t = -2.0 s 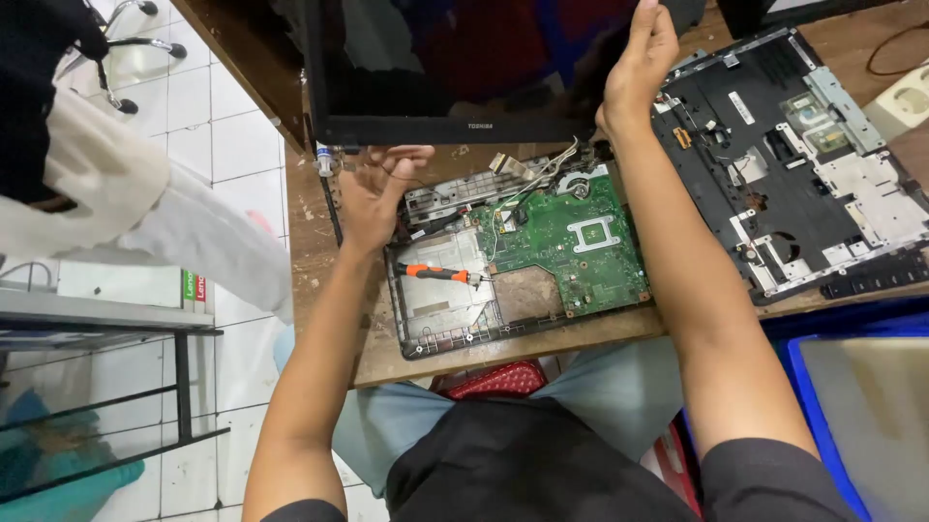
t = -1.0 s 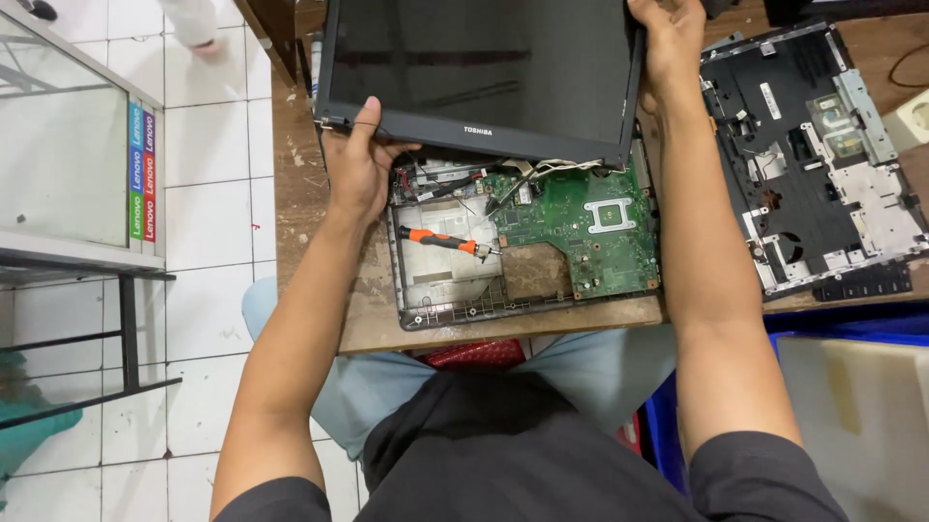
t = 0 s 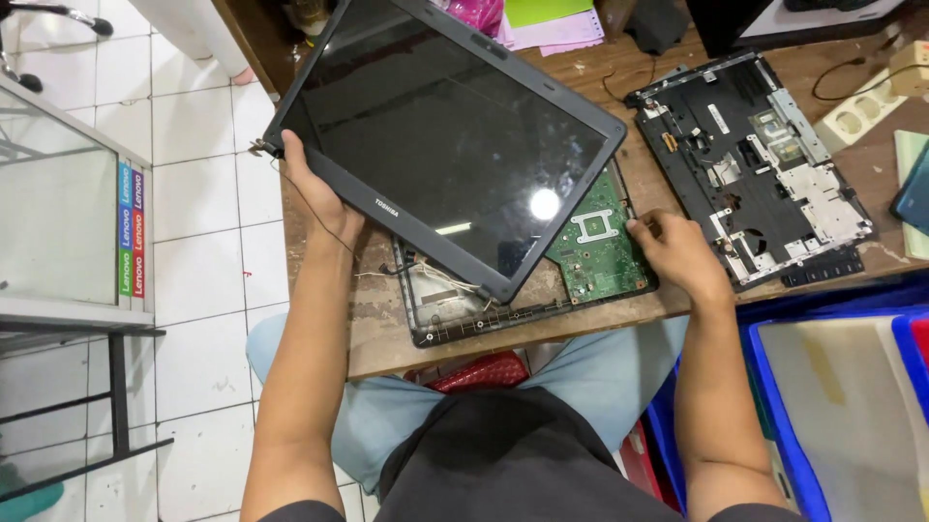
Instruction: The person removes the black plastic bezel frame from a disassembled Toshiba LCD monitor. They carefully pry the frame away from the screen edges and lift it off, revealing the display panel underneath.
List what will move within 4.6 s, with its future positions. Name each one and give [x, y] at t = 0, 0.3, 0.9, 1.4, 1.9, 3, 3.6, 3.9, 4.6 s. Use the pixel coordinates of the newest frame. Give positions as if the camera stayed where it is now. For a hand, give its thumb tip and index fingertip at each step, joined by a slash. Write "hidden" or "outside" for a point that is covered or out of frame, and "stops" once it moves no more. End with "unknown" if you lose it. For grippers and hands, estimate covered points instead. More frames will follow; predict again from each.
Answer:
black Toshiba laptop screen with bezel: [443, 133] [390, 111] [389, 108] [401, 122] [466, 166] [494, 184] stops
laptop base with green motherboard: [525, 252] [526, 245] [524, 252] [698, 157] [767, 171] [753, 173] stops
orange and black screwdriver: hidden hidden hidden [622, 100] [711, 108] [702, 113] stops
left hand: [273, 118]/[313, 113] [230, 122]/[265, 115] [237, 141]/[268, 112] [252, 140]/[284, 110] [326, 144]/[352, 135] [403, 183]/[412, 199] [443, 240]/[473, 223] [463, 252]/[475, 225] [491, 282]/[477, 231]
right hand: [631, 222]/[635, 226] [616, 230]/[638, 237] [637, 238]/[630, 251] [796, 240]/[776, 244] [842, 253]/[819, 263] [710, 258]/[736, 225] [553, 288]/[551, 279] [545, 297]/[551, 278] [533, 315]/[558, 277]

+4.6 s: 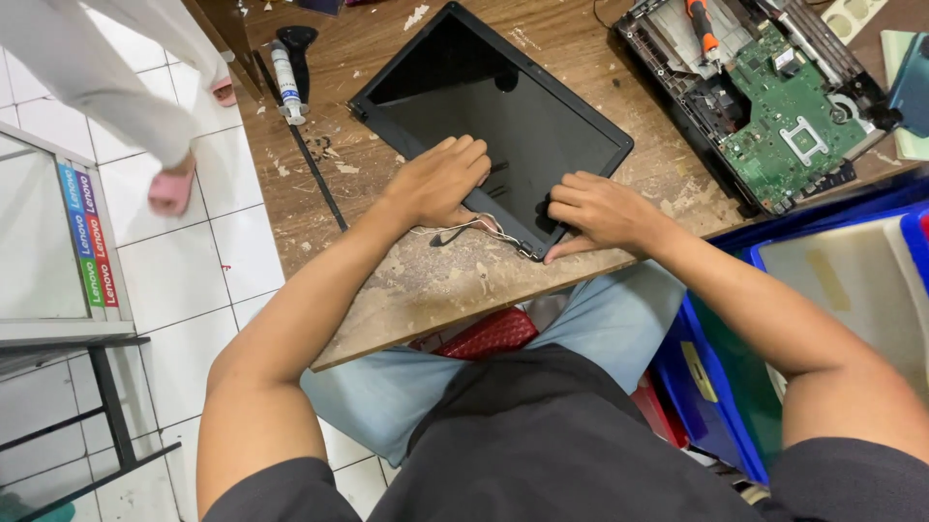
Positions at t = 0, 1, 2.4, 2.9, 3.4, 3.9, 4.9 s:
left hand: [497, 235]/[475, 184] [508, 231]/[484, 173] [502, 225]/[491, 189] [510, 224]/[492, 187] [508, 229]/[489, 189] [497, 207]/[482, 173] [496, 252]/[496, 203]
right hand: [545, 263]/[565, 221] [507, 231]/[503, 194] [509, 232]/[525, 205] [516, 233]/[532, 211] [566, 223]/[540, 205] [565, 235]/[563, 216] [523, 252]/[536, 225]

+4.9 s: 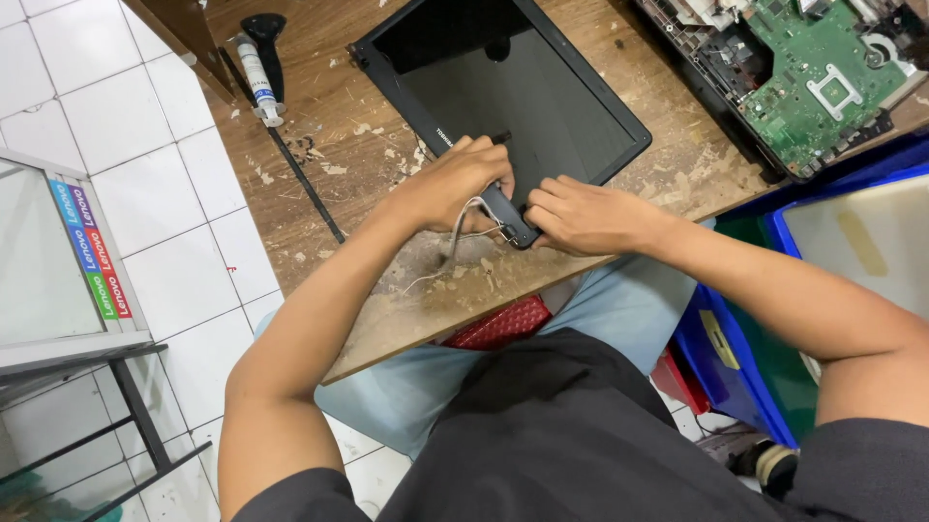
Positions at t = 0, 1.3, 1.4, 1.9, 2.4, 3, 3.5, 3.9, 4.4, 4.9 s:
black Toshiba laptop screen with bezel: [501, 101] [504, 100] [505, 100] [513, 104] [514, 103] [517, 113] [517, 119] [520, 121] [529, 125] [531, 119]
left hand: [503, 248]/[499, 194] [520, 232]/[520, 190] [519, 230]/[521, 187] [519, 235]/[520, 192] [534, 219]/[533, 212] [534, 273]/[535, 226] [526, 276]/[531, 239] [533, 279]/[531, 239] [483, 267]/[518, 239] [494, 228]/[510, 234]
right hand: [532, 247]/[543, 216] [551, 240]/[556, 219] [554, 239]/[558, 222] [550, 252]/[565, 218] [554, 257]/[563, 222] [565, 247]/[565, 229] [567, 243]/[566, 232] [560, 254]/[569, 233] [556, 259]/[560, 233] [564, 248]/[564, 233]

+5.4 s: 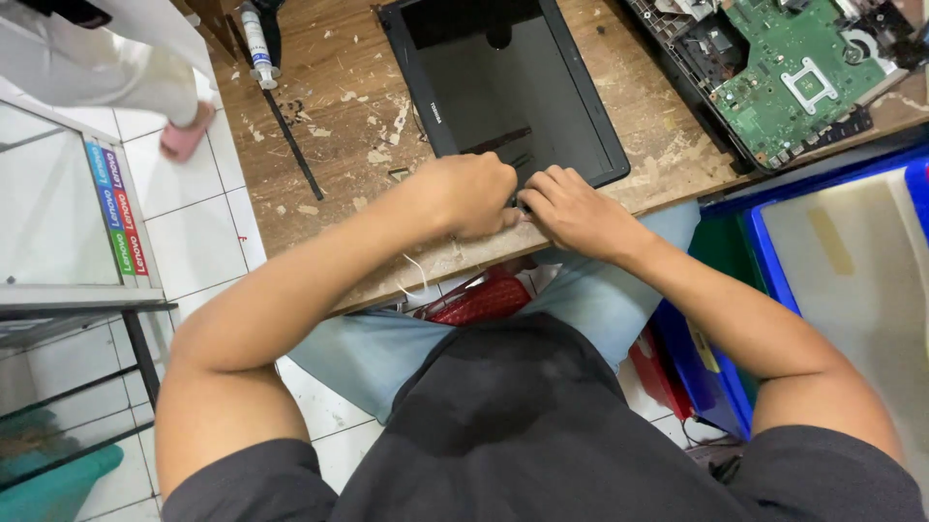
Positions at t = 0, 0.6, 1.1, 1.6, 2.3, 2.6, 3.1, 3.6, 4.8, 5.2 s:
left hand: [515, 214]/[488, 206] [502, 209]/[500, 208] [516, 213]/[508, 205] [509, 225]/[502, 207] [502, 223]/[499, 200] [504, 214]/[496, 207] [507, 210]/[502, 203] [512, 208]/[508, 199] [512, 184]/[484, 192] [519, 182]/[489, 192]
right hand: [527, 215]/[530, 200] [520, 215]/[526, 200] [539, 219]/[544, 212] [531, 219]/[542, 206] [528, 219]/[532, 197] [530, 215]/[533, 195] [532, 211]/[537, 194] [533, 212]/[537, 192] [539, 223]/[528, 214] [508, 238]/[523, 220]

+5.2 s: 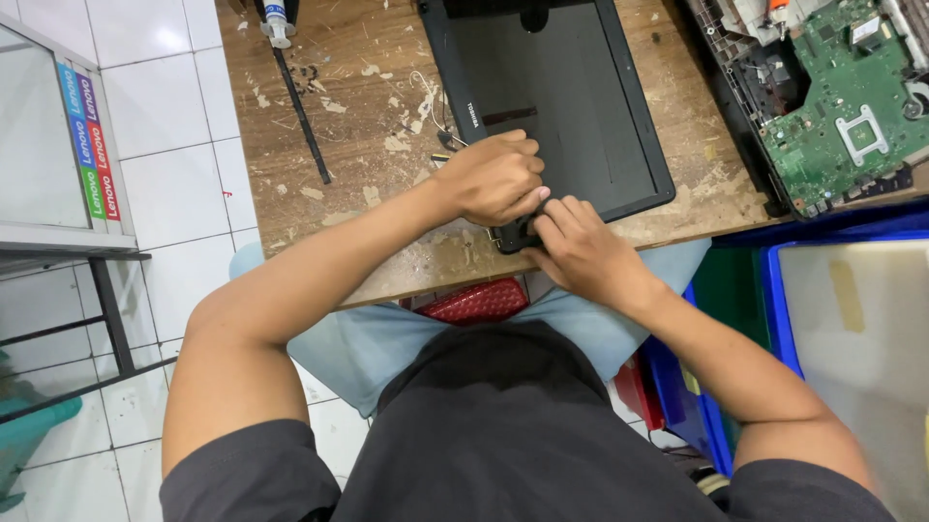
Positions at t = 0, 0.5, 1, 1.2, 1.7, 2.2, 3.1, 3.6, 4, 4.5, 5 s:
black Toshiba laptop screen with bezel: [544, 99] [543, 101] [540, 102] [539, 103] [539, 105] [545, 98] [566, 90] [569, 89] stops
left hand: [548, 194]/[512, 199] [510, 268]/[509, 202] [489, 250]/[503, 210] [478, 244]/[504, 213] [481, 263]/[506, 211] [499, 253]/[517, 204] [532, 246]/[549, 198] [530, 238]/[555, 193] [543, 224]/[550, 193] [551, 222]/[559, 185] [550, 219]/[548, 209]
right hand: [525, 250]/[543, 234] [523, 259]/[545, 234] [519, 267]/[536, 229] [518, 269]/[536, 230] [518, 272]/[540, 231] [541, 262]/[555, 229] [571, 254]/[587, 232] [574, 246]/[587, 224] [560, 245]/[571, 206] [549, 238]/[575, 204] [557, 233]/[585, 220]

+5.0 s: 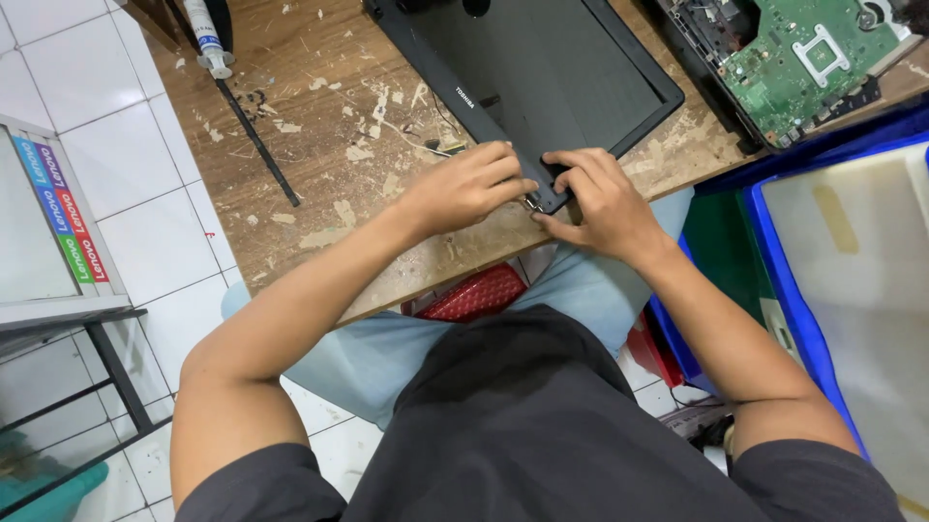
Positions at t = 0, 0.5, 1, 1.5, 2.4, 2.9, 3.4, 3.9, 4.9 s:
black Toshiba laptop screen with bezel: [525, 61] [531, 61] [522, 71] [510, 88] [502, 84] [505, 88] [505, 92] [500, 92] [508, 95]
left hand: [527, 198]/[524, 188] [533, 193]/[537, 185] [499, 192]/[543, 134] [492, 209]/[487, 145] [492, 218]/[469, 163] [489, 215]/[468, 163] [485, 213]/[471, 166] [485, 212]/[472, 166] [489, 218]/[466, 170]
right hand: [538, 211]/[562, 192] [532, 207]/[566, 189] [545, 224]/[575, 204] [580, 229]/[596, 192] [612, 109]/[627, 41] [619, 104]/[622, 66] [623, 96]/[629, 78] [621, 105]/[632, 57] [561, 48]/[578, 19]

